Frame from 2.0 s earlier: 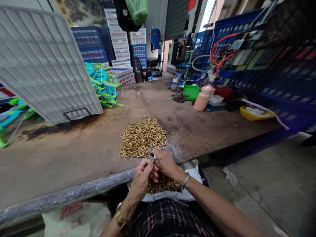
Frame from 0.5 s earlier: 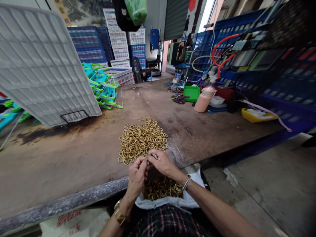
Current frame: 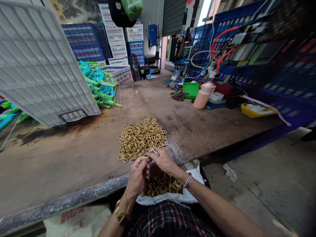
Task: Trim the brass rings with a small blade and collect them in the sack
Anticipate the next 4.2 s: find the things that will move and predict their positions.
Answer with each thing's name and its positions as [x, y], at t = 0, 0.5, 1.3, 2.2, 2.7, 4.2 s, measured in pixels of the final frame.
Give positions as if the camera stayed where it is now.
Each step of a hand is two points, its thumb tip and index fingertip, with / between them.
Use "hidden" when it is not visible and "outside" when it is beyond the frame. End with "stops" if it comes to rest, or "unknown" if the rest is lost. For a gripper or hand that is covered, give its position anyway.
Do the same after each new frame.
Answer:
small trimming blade: [156, 152] [151, 161] [150, 160] [157, 153] [157, 156] [168, 147]
brass ring: [148, 157] [148, 161] [135, 171] hidden hidden hidden
brass ring: hidden hidden hidden [150, 161] [150, 161] [150, 176]
left hand: [147, 159]/[148, 162] [147, 159]/[147, 164] [136, 165]/[137, 165] [148, 165]/[151, 161] [150, 163]/[151, 166] [152, 166]/[152, 170]
right hand: [150, 153]/[149, 158] [154, 162]/[150, 162] [152, 162]/[149, 156] [150, 158]/[151, 158] [150, 159]/[152, 162] [166, 149]/[166, 147]

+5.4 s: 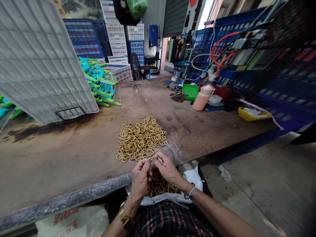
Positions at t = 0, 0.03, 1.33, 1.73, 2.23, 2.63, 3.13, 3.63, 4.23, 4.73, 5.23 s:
small trimming blade: [160, 160] [160, 160] [154, 168] [164, 153] [160, 149] [167, 152] [163, 160] [157, 165] [157, 161] [158, 155] [159, 152]
brass ring: [151, 161] [151, 161] [151, 167] [153, 190] hidden hidden hidden hidden hidden hidden hidden
brass ring: hidden hidden hidden [159, 153] [159, 153] [159, 154] [154, 162] [153, 165] [157, 170] [150, 174] [149, 181]
left hand: [150, 160]/[150, 164] [150, 160]/[150, 164] [150, 166]/[149, 173] [157, 184]/[156, 189] [153, 177]/[152, 180] [158, 175]/[155, 177] [154, 162]/[152, 169] [153, 165]/[153, 170] [159, 171]/[158, 179] [151, 168]/[152, 168] [152, 166]/[151, 171]
right hand: [154, 158]/[155, 162] [153, 158]/[155, 162] [158, 170]/[153, 168] [165, 155]/[163, 153] [162, 151]/[160, 149] [162, 153]/[161, 155] [156, 162]/[156, 167] [158, 166]/[156, 169] [162, 164]/[158, 162] [162, 156]/[159, 153] [160, 154]/[160, 150]

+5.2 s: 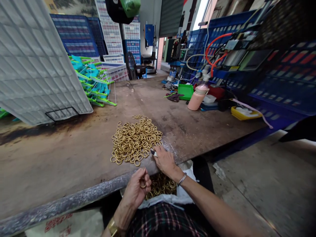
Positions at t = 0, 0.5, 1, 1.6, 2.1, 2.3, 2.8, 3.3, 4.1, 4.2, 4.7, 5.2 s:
small trimming blade: [154, 153] [157, 155] [160, 157] [157, 160] [153, 167] [153, 167] [154, 156] [146, 153] [154, 158] [153, 158] [150, 166] [153, 157]
brass ring: [143, 184] hidden hidden hidden hidden hidden [149, 188] [142, 183] hidden hidden hidden hidden
brass ring: [153, 151] [157, 152] [155, 158] [156, 163] [154, 165] [153, 165] [157, 171] [146, 174] hidden hidden hidden hidden
brass ring: hidden hidden hidden hidden hidden hidden hidden hidden [147, 162] [147, 163] [147, 164] [151, 169]
left hand: [146, 168]/[146, 173] [150, 166]/[148, 168] [150, 161]/[150, 163] [152, 165]/[152, 170] [150, 165]/[149, 171] [150, 165]/[149, 171] [154, 171]/[155, 179] [145, 166]/[144, 170] [148, 164]/[149, 166] [148, 163]/[149, 166] [148, 164]/[147, 170] [151, 168]/[150, 174]
right hand: [156, 154]/[155, 151] [159, 155]/[156, 155] [154, 160]/[155, 164] [152, 162]/[153, 166] [156, 169]/[152, 169] [156, 170]/[151, 168] [156, 158]/[153, 154] [150, 155]/[148, 151] [148, 159]/[150, 162] [148, 159]/[150, 163] [152, 166]/[149, 167] [157, 160]/[153, 157]

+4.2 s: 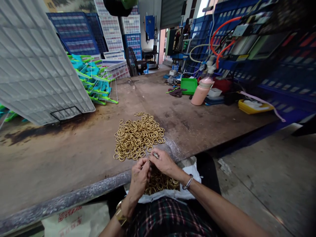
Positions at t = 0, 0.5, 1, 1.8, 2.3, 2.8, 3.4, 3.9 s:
small trimming blade: [156, 155] [153, 162] [156, 153] [157, 151] [157, 155] [155, 155] [152, 165] [151, 142]
brass ring: [149, 159] [149, 161] [153, 166] [144, 172] hidden hidden hidden hidden
brass ring: [149, 149] [149, 149] [149, 149] [151, 152] [147, 159] [148, 162] [148, 164] [143, 173]
left hand: [150, 160]/[151, 163] [150, 160]/[149, 166] [153, 165]/[152, 171] [145, 160]/[145, 161] [148, 160]/[149, 164] [148, 163]/[149, 167] [149, 164]/[149, 169] [144, 163]/[145, 171]
right hand: [150, 156]/[152, 159] [155, 163]/[152, 163] [159, 157]/[156, 154] [154, 150]/[153, 152] [150, 155]/[150, 159] [150, 156]/[151, 163] [154, 166]/[151, 164] [151, 144]/[152, 142]

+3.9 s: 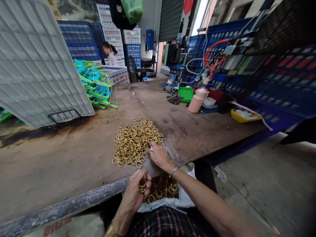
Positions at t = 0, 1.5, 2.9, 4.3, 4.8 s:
small trimming blade: [151, 147] [157, 154] [150, 165] [158, 152] [154, 158]
brass ring: hidden [148, 160] [147, 163] [142, 172] hidden
brass ring: hidden hidden hidden [151, 154] [146, 159]
left hand: [145, 168]/[145, 176] [149, 161]/[150, 164] [146, 161]/[146, 166] [144, 160]/[143, 164] [146, 161]/[146, 166]
right hand: [150, 149]/[151, 147] [149, 156]/[151, 163] [154, 168]/[150, 166] [154, 151]/[152, 152] [147, 157]/[149, 162]

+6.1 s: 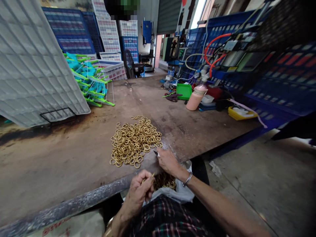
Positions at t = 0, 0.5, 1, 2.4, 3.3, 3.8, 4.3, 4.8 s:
small trimming blade: [157, 153] [161, 145] [163, 147] [157, 172] [151, 182] [151, 182] [161, 148] [160, 149]
brass ring: [152, 176] [142, 202] hidden hidden hidden hidden hidden hidden
brass ring: hidden hidden [159, 146] [150, 178] [149, 183] [149, 183] [152, 186] [145, 190]
brass ring: hidden hidden hidden [160, 145] [160, 145] [160, 145] [160, 145] [158, 152]
left hand: [153, 175]/[151, 182] [146, 185]/[144, 185] [145, 190]/[142, 188] [152, 179]/[152, 183] [149, 183]/[149, 188] [150, 183]/[149, 190] [153, 184]/[155, 190] [146, 175]/[146, 181]
right hand: [161, 156]/[157, 153] [160, 145]/[160, 143] [161, 148]/[159, 147] [151, 173]/[153, 180] [154, 184]/[150, 183] [154, 183]/[150, 183] [162, 151]/[161, 147] [161, 151]/[159, 150]

